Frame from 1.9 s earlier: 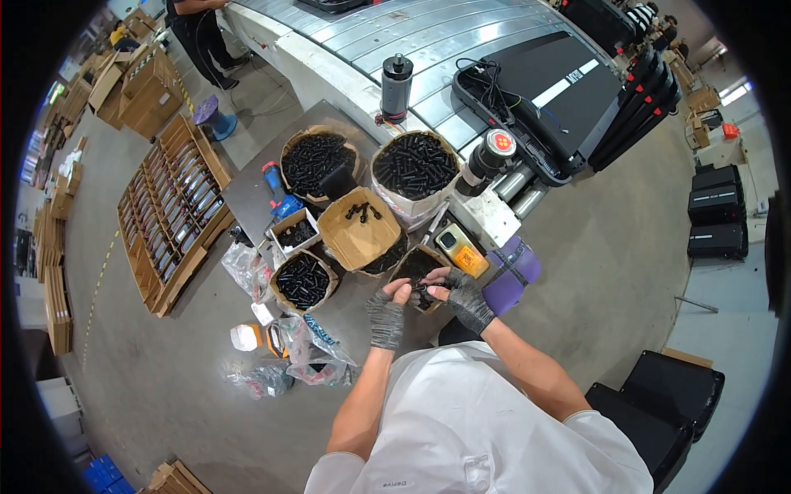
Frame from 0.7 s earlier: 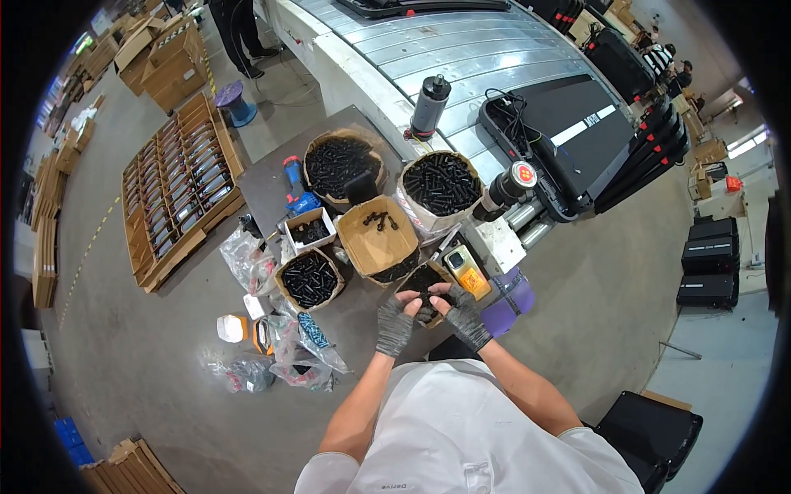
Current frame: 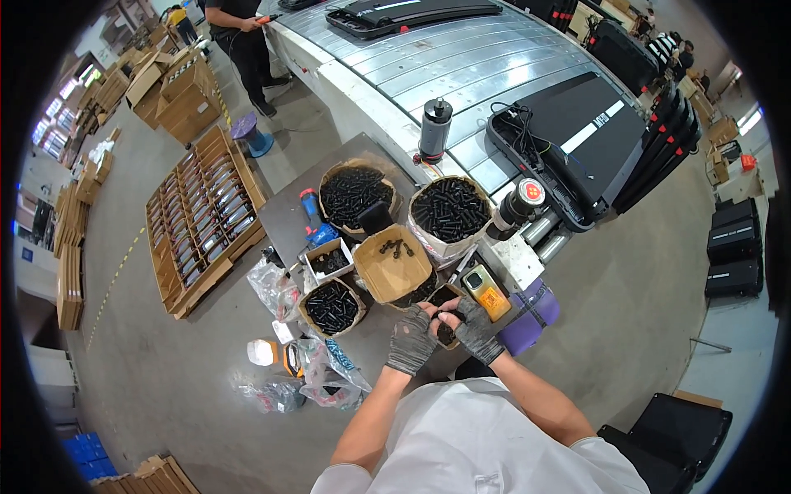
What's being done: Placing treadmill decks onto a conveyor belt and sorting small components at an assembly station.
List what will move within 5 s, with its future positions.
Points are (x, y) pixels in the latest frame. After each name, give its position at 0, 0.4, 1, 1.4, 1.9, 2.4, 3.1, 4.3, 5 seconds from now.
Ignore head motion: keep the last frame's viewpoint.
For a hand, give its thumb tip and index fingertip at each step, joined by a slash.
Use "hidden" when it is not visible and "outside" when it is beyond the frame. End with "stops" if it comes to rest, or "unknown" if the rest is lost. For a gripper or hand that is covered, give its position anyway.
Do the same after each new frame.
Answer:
black bolt with washer: (435, 314) (394, 253) (396, 250) hidden hidden hidden hidden hidden hidden
handful of small black washers: (445, 330) (453, 318) (462, 332) (469, 323) (462, 330) (465, 330) (462, 326) (455, 328) (465, 327)
black bolt with washer: hidden hidden hidden hidden hidden hidden (419, 339) (443, 332) (445, 330)
left hand: (439, 320)/(436, 309) (402, 259)/(393, 255) (380, 262)/(374, 256) (339, 315)/(330, 311) (344, 308)/(337, 308) (334, 303)/(332, 309) (424, 342)/(421, 335) (442, 326)/(440, 327) (437, 325)/(445, 324)
right hand: (443, 314)/(443, 307) (456, 303)/(448, 304) (463, 326)/(458, 320) (475, 319)/(468, 310) (472, 320)/(461, 317) (471, 319)/(455, 315) (468, 331)/(455, 315) (463, 331)/(455, 316) (473, 326)/(462, 314)

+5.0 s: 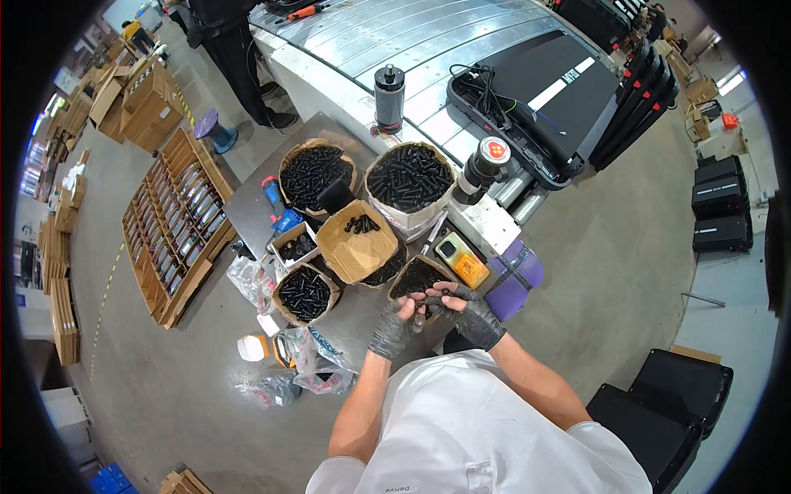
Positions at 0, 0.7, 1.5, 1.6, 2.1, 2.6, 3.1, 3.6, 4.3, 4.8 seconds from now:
left hand: (410, 300)/(419, 298) (423, 309)/(422, 303) (420, 306)/(426, 298) (419, 305)/(424, 299) (411, 309)/(414, 302) (418, 309)/(422, 306) (424, 308)/(429, 306) (423, 310)/(429, 306) (422, 305)/(423, 297) (424, 302)/(428, 296)

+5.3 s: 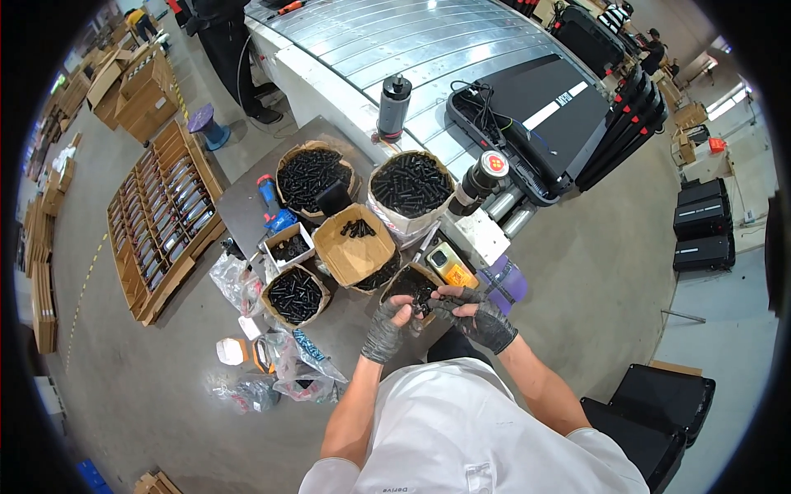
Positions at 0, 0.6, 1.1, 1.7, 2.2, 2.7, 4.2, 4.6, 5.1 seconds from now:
black bolt with washer: (418, 305) (422, 306) (435, 308) (434, 303) (435, 306) (430, 302) (341, 237) hidden hidden
left hand: (408, 308)/(413, 303) (414, 306)/(418, 302) (430, 315)/(433, 310) (428, 310)/(431, 305) (429, 309)/(431, 303) (430, 306)/(430, 290) (338, 248)/(328, 239) (292, 314)/(286, 305) (291, 307)/(289, 302)
right hand: (459, 312)/(441, 292) (448, 301)/(441, 299) (446, 297)/(439, 297) (443, 301)/(438, 295) (442, 302)/(440, 293) (435, 298)/(435, 294) (422, 297)/(420, 301) (458, 301)/(449, 294) (461, 314)/(454, 311)

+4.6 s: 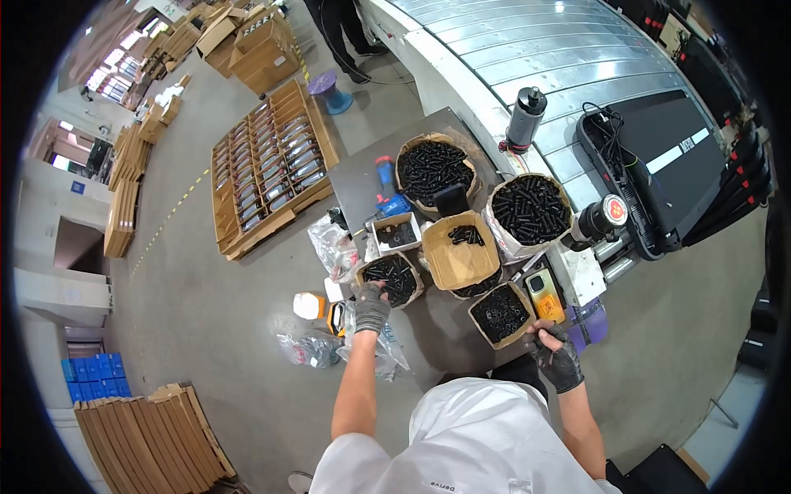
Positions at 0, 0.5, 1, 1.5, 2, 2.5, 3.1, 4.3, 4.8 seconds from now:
black bolt with washer: hidden hidden hidden (400, 284) (486, 342) (491, 351) (493, 347) (504, 345) (505, 340)
left hand: (383, 294)/(380, 284) (384, 287)/(383, 281) (397, 272)/(393, 262) (405, 287)/(403, 280) (479, 346)/(481, 339) (483, 353)/(488, 340) (486, 346)/(488, 341) (498, 348)/(500, 345) (494, 339)/(501, 338)
right hand: (542, 335)/(537, 325) (540, 347)/(535, 342) (535, 349)/(529, 344) (526, 349)/(520, 345) (495, 345)/(493, 340) (497, 355)/(496, 352) (508, 346)/(503, 343) (517, 347)/(511, 336) (520, 348)/(518, 333)

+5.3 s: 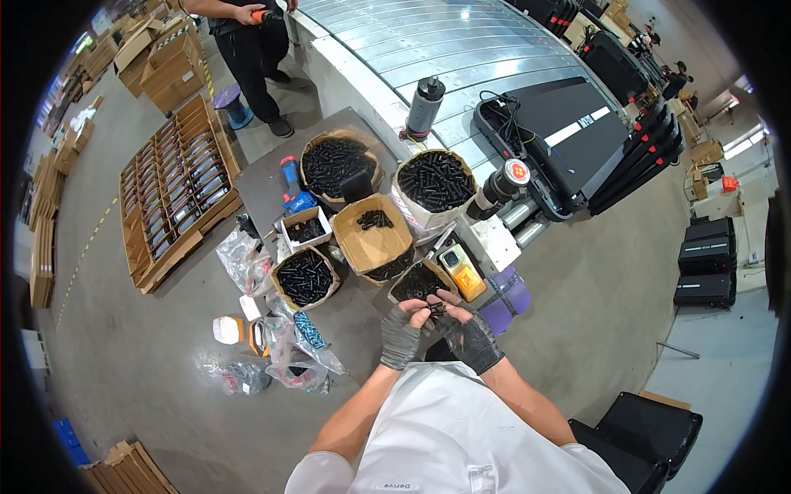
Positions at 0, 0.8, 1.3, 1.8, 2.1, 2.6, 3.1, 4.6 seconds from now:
black bolt with washer: (434, 308) (431, 318) (423, 336) (392, 334) (388, 336) (411, 307) (419, 304) (422, 294)
left hand: (427, 310)/(424, 305) (422, 318)/(421, 313) (419, 342)/(421, 332) (386, 337)/(388, 331) (384, 339)/(386, 334) (403, 314)/(407, 310) (412, 311)/(419, 307) (416, 298)/(418, 290)
right hand: (452, 309)/(439, 293) (438, 321)/(442, 312) (429, 340)/(429, 331) (420, 305)/(422, 290) (419, 301)/(421, 293) (430, 297)/(425, 298) (429, 299)/(428, 295) (429, 300)/(432, 283)

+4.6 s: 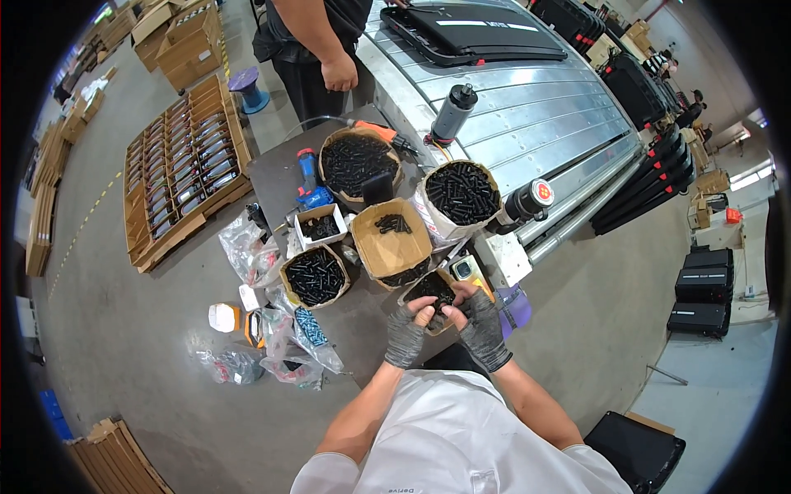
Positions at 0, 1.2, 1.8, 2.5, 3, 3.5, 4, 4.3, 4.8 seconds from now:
black bolt with washer: (439, 305) (392, 231) hidden hidden hidden hidden hidden hidden hidden
black bolt: hidden hidden hidden (353, 308) (412, 351) (391, 349) (395, 340) (405, 329) (412, 323)
small black washers: hidden hidden hidden hidden hidden hidden (427, 296) (439, 303) (447, 308)
left hand: (431, 308)/(434, 300) (322, 283)/(317, 269) (331, 268)/(325, 260) (355, 302)/(358, 311) (408, 351)/(407, 343) (387, 351)/(383, 345) (390, 343)/(388, 336) (402, 330)/(400, 326) (407, 325)/(407, 320)
right hand: (446, 311)/(451, 295) (403, 262)/(395, 254) (438, 345)/(436, 339) (405, 337)/(404, 325) (414, 358)/(413, 347) (426, 313)/(424, 299) (426, 300)/(424, 294) (440, 304)/(436, 300) (454, 307)/(450, 300)

